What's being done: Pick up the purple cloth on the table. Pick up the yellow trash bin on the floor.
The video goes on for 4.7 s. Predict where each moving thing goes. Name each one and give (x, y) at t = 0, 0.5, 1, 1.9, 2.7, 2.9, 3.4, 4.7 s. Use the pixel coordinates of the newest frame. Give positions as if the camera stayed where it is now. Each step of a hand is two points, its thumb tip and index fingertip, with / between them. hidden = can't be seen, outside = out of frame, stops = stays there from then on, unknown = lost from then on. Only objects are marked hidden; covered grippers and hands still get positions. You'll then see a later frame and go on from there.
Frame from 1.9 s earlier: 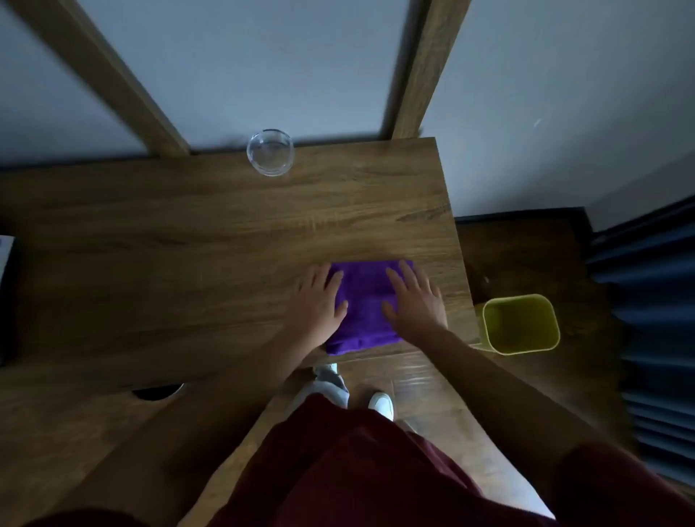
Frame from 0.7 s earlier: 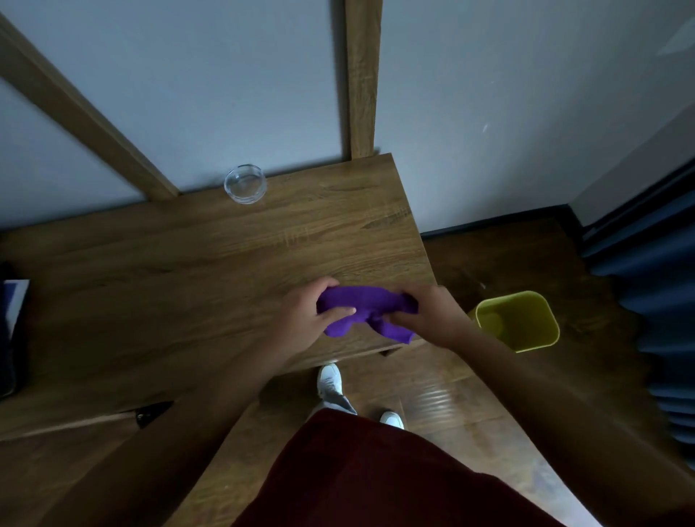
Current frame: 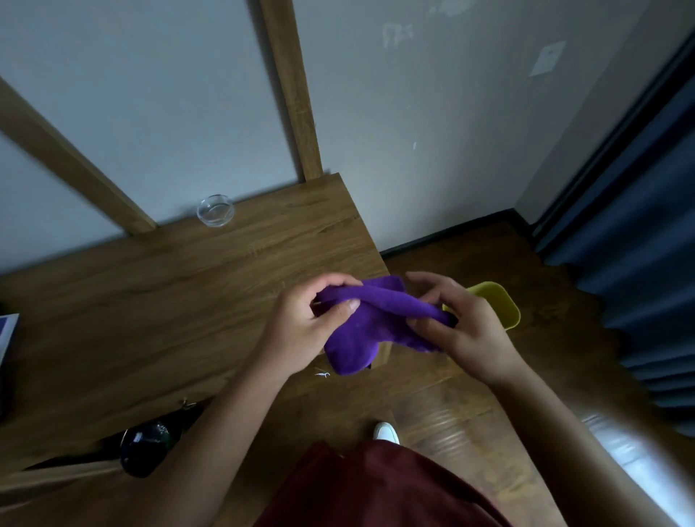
purple cloth: (378, 316) (383, 432) outside outside (655, 359) (618, 362) (551, 360) (553, 382)
yellow trash bin: (492, 305) (492, 305) (492, 305) (492, 305) (492, 305) (492, 305) (492, 305) (493, 341)
left hand: (355, 302)/(361, 285) (362, 411)/(375, 401) outside outside (629, 355)/(629, 342) (602, 358)/(605, 347) (539, 351)/(544, 345) (486, 342)/(492, 329)
right hand: (412, 323)/(415, 317) (419, 436)/(422, 420) outside outside (657, 356)/(645, 347) (618, 358)/(610, 350) (550, 363)/(546, 347) (553, 374)/(548, 365)

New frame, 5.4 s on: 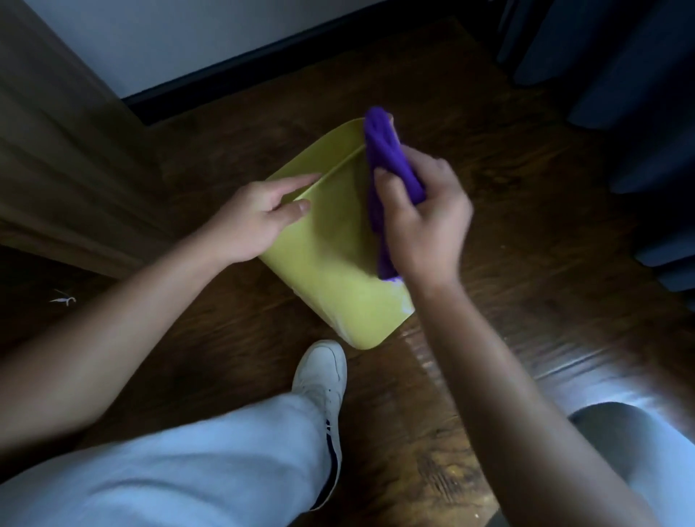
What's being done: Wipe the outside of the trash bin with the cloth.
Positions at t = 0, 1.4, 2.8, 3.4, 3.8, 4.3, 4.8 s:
purple cloth: (387, 183) (380, 223) (414, 264) (461, 275) (354, 240) (468, 271) (486, 262)
yellow trash bin: (339, 239) (365, 232) (356, 237) (357, 232) (361, 222) (356, 223) (366, 243)
left hand: (307, 205)/(325, 174) (315, 226)/(317, 193) (283, 242)/(279, 212) (301, 246)/(292, 193) (313, 249)/(302, 190) (332, 273)/(336, 204) (356, 199)/(376, 163)
right hand: (386, 172)/(391, 148) (342, 211)/(358, 181) (387, 272)/(402, 253) (462, 265)/(481, 251) (347, 262)/(354, 233) (470, 256)/(483, 241) (493, 240)/(507, 221)

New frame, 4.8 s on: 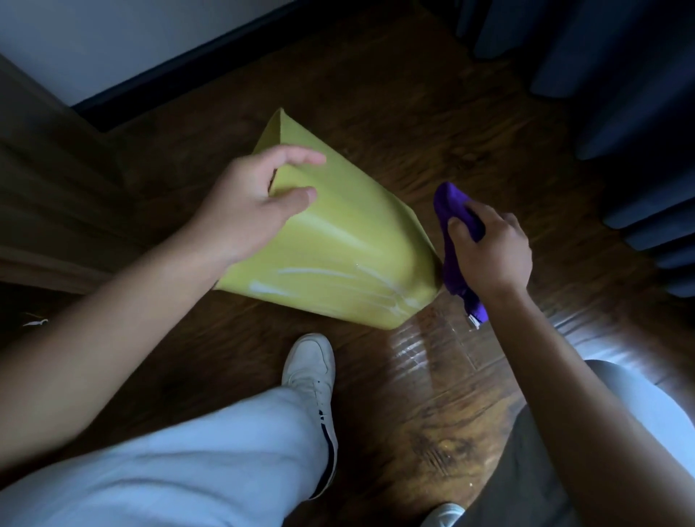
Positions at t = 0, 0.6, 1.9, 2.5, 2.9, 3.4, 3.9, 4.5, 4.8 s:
purple cloth: (456, 241) (460, 249) (375, 160) (421, 224) (461, 248) (383, 221) (448, 328) (454, 262) (445, 227)
yellow trash bin: (331, 234) (330, 234) (338, 246) (345, 231) (354, 237) (357, 225) (355, 226) (351, 227) (344, 232)
left hand: (314, 190)/(328, 152) (309, 207)/(302, 152) (296, 195)/(293, 144) (281, 181)/(282, 139) (294, 172)/(301, 129) (285, 168)/(288, 128) (281, 167)/(282, 129) (296, 232)/(286, 170) (306, 232)/(299, 167)
right hand: (460, 218)/(473, 198) (461, 226)/(474, 204) (397, 143)/(393, 126) (392, 208)/(404, 187) (470, 235)/(474, 231) (366, 231)/(374, 208) (465, 294)/(470, 277) (464, 249)/(473, 231) (449, 224)/(456, 199)

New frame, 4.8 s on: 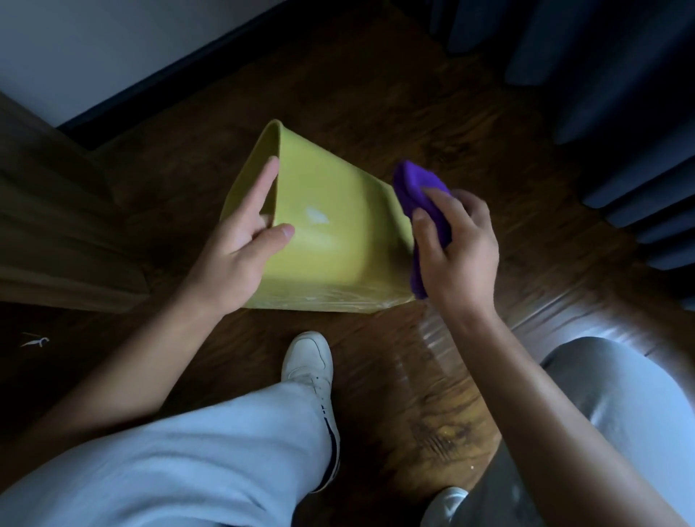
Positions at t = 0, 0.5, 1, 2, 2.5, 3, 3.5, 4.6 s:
purple cloth: (420, 215) (362, 206) (442, 256) (466, 256) (453, 261) (468, 268) (460, 265) (287, 203)
yellow trash bin: (324, 226) (330, 226) (338, 225) (340, 217) (337, 206) (333, 201) (332, 222) (330, 224)
left hand: (287, 229)/(276, 167) (287, 230)/(273, 163) (288, 234)/(277, 166) (325, 209)/(321, 138) (356, 187)/(346, 112) (298, 261)/(296, 201) (291, 227)/(299, 181) (239, 237)/(247, 200)
right hand: (423, 212)/(429, 188) (349, 215)/(357, 190) (446, 239)/(455, 231) (475, 226)/(486, 212) (461, 230)/(473, 215) (476, 234)/(486, 219) (469, 233)/(477, 219) (248, 197)/(250, 175)

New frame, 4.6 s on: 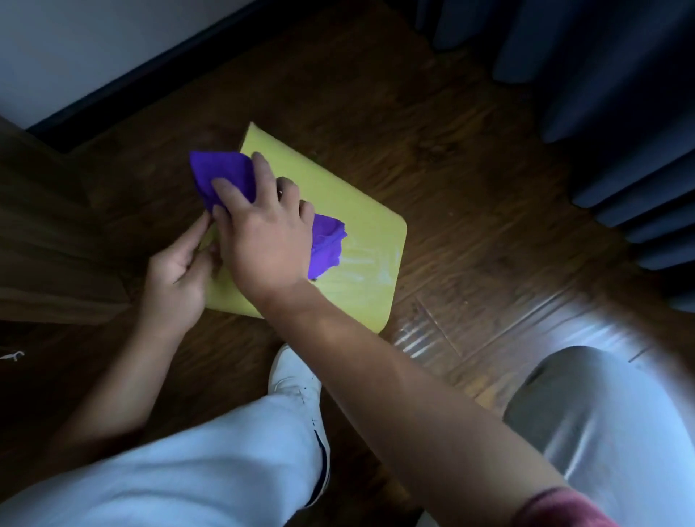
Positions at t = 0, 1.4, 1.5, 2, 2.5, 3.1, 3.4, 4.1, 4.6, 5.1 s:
purple cloth: (266, 212) (333, 212) (375, 220) (427, 282) (411, 268) (375, 258) (289, 254) (380, 268) (312, 273) (379, 285)
yellow trash bin: (313, 234) (310, 264) (310, 265) (321, 257) (323, 252) (296, 224) (309, 217) (304, 223) (312, 221) (311, 218)
left hand: (216, 249)/(221, 211) (223, 271)/(220, 238) (225, 277)/(229, 245) (229, 271)/(222, 236) (236, 261)/(230, 229) (243, 238)/(234, 206) (246, 232)/(233, 196) (251, 237)/(246, 203) (284, 291)/(273, 228) (300, 289)/(291, 227)
right hand: (222, 208)/(225, 184) (310, 202)/(299, 185) (352, 211)/(348, 194) (431, 263)/(437, 245) (405, 289)/(411, 264) (375, 269)/(379, 241) (279, 288)/(275, 240) (376, 269)/(383, 239) (314, 285)/(318, 241) (379, 277)/(391, 243)

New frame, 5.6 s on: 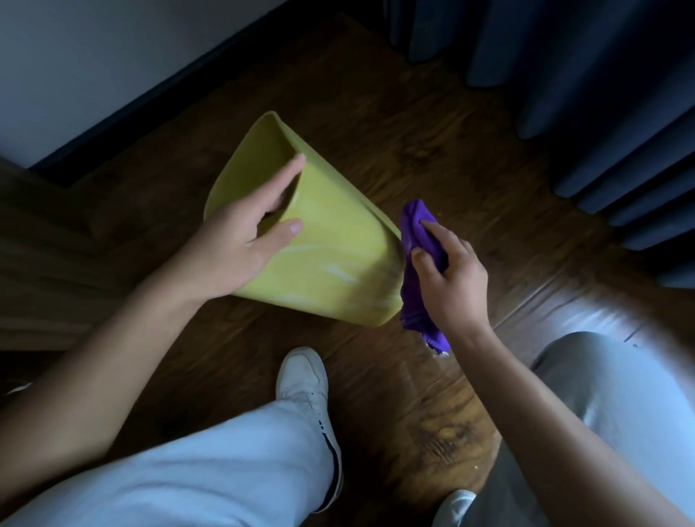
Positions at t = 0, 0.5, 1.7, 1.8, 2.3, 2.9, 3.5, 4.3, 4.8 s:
purple cloth: (420, 272) (435, 273) (443, 272) (443, 272) (436, 264) (272, 167) (379, 202) (431, 221) (415, 246)
yellow trash bin: (309, 226) (306, 232) (317, 232) (315, 236) (318, 239) (329, 247) (317, 238) (325, 240) (321, 231)
left hand: (299, 218)/(301, 148) (272, 253)/(263, 231) (241, 199)/(242, 155) (238, 206)/(238, 165) (249, 224)/(228, 177) (246, 215)/(235, 182) (237, 225)/(226, 187) (242, 222)/(234, 185) (246, 194)/(241, 161)
right hand: (421, 249)/(431, 219) (437, 248)/(445, 219) (446, 238)/(451, 209) (448, 238)/(455, 208) (440, 232)/(445, 202) (247, 177)/(239, 135) (354, 196)/(360, 177) (423, 226)/(435, 211) (406, 256)/(421, 231)

